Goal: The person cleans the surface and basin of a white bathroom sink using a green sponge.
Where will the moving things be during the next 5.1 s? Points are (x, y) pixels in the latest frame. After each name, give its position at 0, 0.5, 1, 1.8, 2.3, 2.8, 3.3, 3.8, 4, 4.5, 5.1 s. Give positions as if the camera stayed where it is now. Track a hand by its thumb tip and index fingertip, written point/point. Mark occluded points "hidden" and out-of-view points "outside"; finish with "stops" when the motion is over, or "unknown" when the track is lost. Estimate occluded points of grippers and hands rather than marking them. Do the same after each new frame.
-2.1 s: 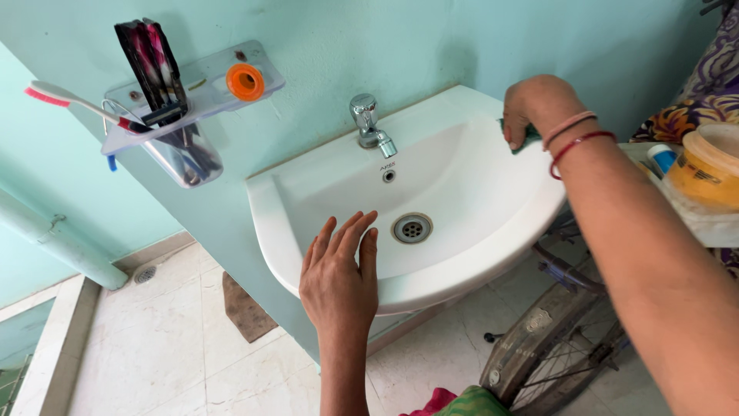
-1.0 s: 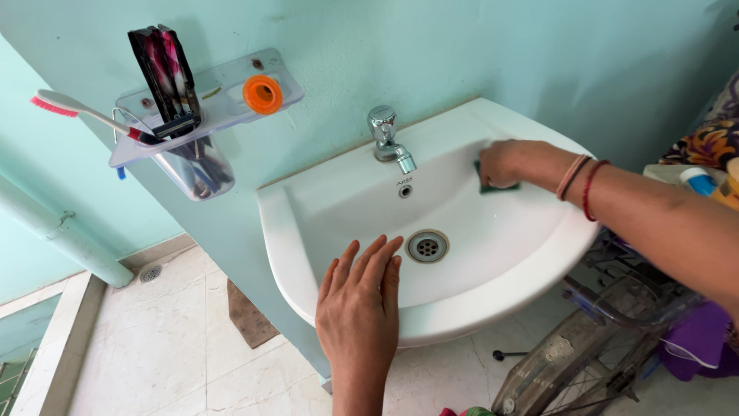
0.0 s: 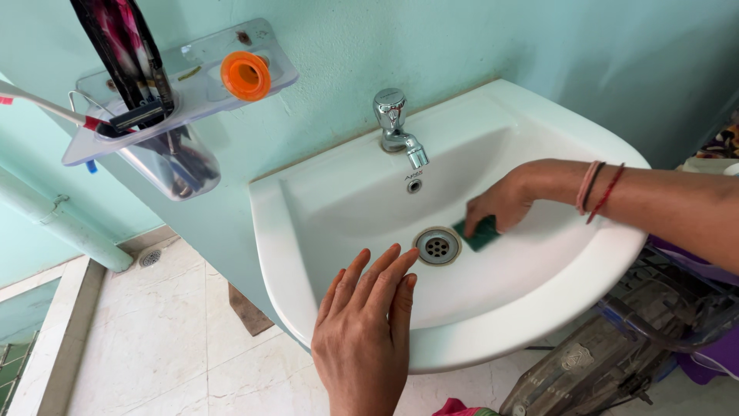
green sponge: (477, 231) (550, 211) (431, 298) (648, 192) (488, 320) (526, 279) (523, 287) (516, 238) (458, 233) (451, 304) (374, 245)
left hand: (408, 277)/(407, 256) (396, 269)/(395, 253) (405, 266)/(380, 228) (403, 279)/(393, 260) (401, 275)/(391, 258) (409, 275)/(396, 255) (421, 279)/(407, 260) (428, 288)/(417, 262) (429, 286)/(417, 262) (421, 281)/(411, 259) (411, 282)/(404, 257)
right hand: (509, 228)/(471, 239) (574, 207)/(562, 221) (439, 297)/(424, 296) (664, 219)/(645, 208) (509, 344)/(486, 327) (539, 282)/(537, 276) (521, 271)/(527, 287) (516, 235)/(498, 231) (482, 229)/(450, 232) (446, 287)/(428, 298) (406, 266)/(393, 259)

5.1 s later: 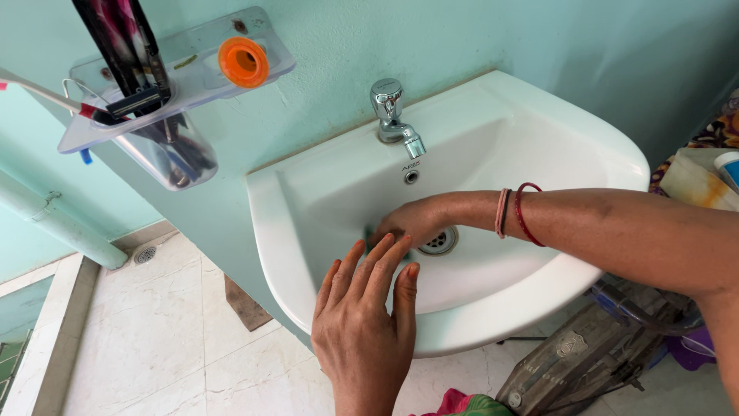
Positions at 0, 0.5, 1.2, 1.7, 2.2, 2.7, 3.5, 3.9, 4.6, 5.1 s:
green sponge: (369, 237) (417, 307) (344, 237) (352, 266) (365, 310) (266, 261) (395, 161) (393, 165) (413, 240) (456, 170)
left hand: (408, 267)/(401, 244) (406, 266)/(401, 245) (408, 266)/(399, 242) (404, 266)/(396, 244) (394, 290)/(336, 247) (392, 269)/(364, 233) (393, 266)/(390, 245) (392, 272)/(391, 254) (391, 275)/(394, 259) (395, 273)/(398, 258)
right hand: (401, 256)/(387, 251) (418, 294)/(389, 294) (362, 272)/(344, 234) (363, 283)/(333, 270) (337, 315)/(339, 302) (315, 282)/(299, 261) (380, 212)/(371, 175) (381, 196)/(370, 173) (391, 238)/(403, 236) (482, 161)/(486, 157)

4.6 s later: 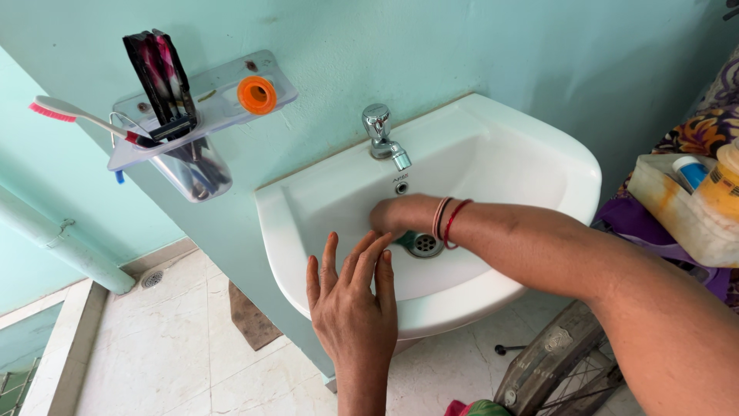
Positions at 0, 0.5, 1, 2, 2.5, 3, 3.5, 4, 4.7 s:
green sponge: (406, 239) (442, 176) (475, 116) (452, 148) (419, 166) (457, 118) (522, 122) (471, 153) (439, 139)
right hand: (387, 239)/(398, 236) (465, 167)/(470, 164) (487, 120)/(485, 117) (448, 139)/(444, 135) (420, 160)/(411, 156) (480, 123)/(474, 112) (498, 130)/(497, 125) (470, 122)/(472, 119) (440, 137)/(436, 132)

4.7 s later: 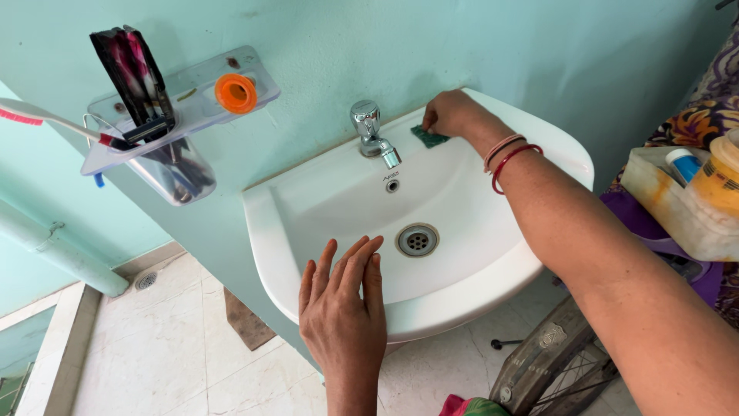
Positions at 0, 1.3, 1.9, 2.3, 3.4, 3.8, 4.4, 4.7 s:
green sponge: (430, 136) (447, 105) (445, 121) (444, 131) (450, 189) (390, 212) (381, 190) (387, 223)
right hand: (431, 134)/(426, 129) (458, 117)/(452, 110) (471, 115)/(474, 118) (459, 120)/(463, 123) (445, 180)/(453, 181) (401, 216)/(384, 214) (409, 189)/(380, 186) (402, 223)/(378, 221)

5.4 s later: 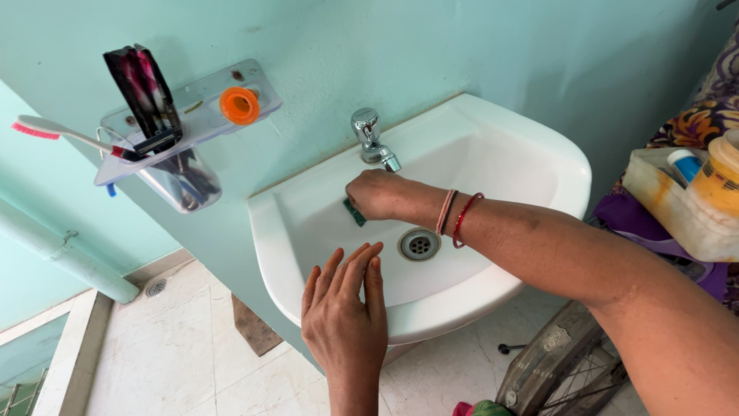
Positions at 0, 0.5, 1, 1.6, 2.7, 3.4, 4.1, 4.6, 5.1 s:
green sponge: (356, 210) (341, 175) (291, 195) (324, 224) (306, 244) (333, 248) (387, 250) (392, 270) hidden
right hand: (367, 202)/(369, 207) (348, 189)/(349, 183) (300, 217)/(298, 203) (337, 223)/(331, 224) (319, 250)/(310, 246) (355, 266)/(345, 258) (396, 243)/(396, 249) (374, 270)/(381, 270) (371, 290)/(367, 297)

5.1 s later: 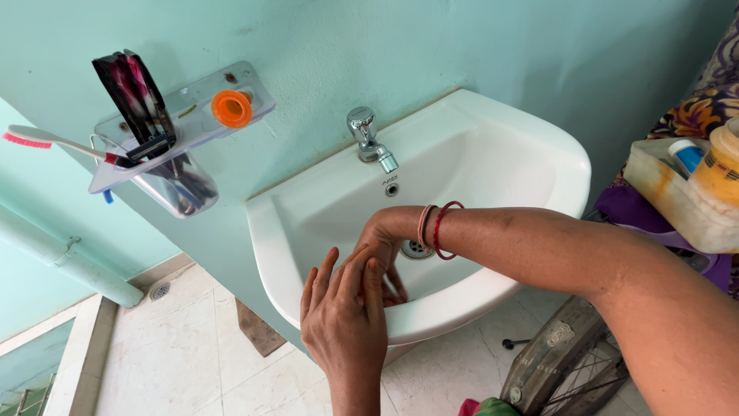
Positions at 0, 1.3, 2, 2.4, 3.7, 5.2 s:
green sponge: hidden (319, 246) (336, 247) (403, 278) (361, 236) (386, 299)
right hand: (370, 290)/(366, 296) (335, 268)/(331, 254) (367, 269)/(366, 263) (396, 279)/(394, 276) (387, 262)/(373, 252) (370, 289)/(373, 292)

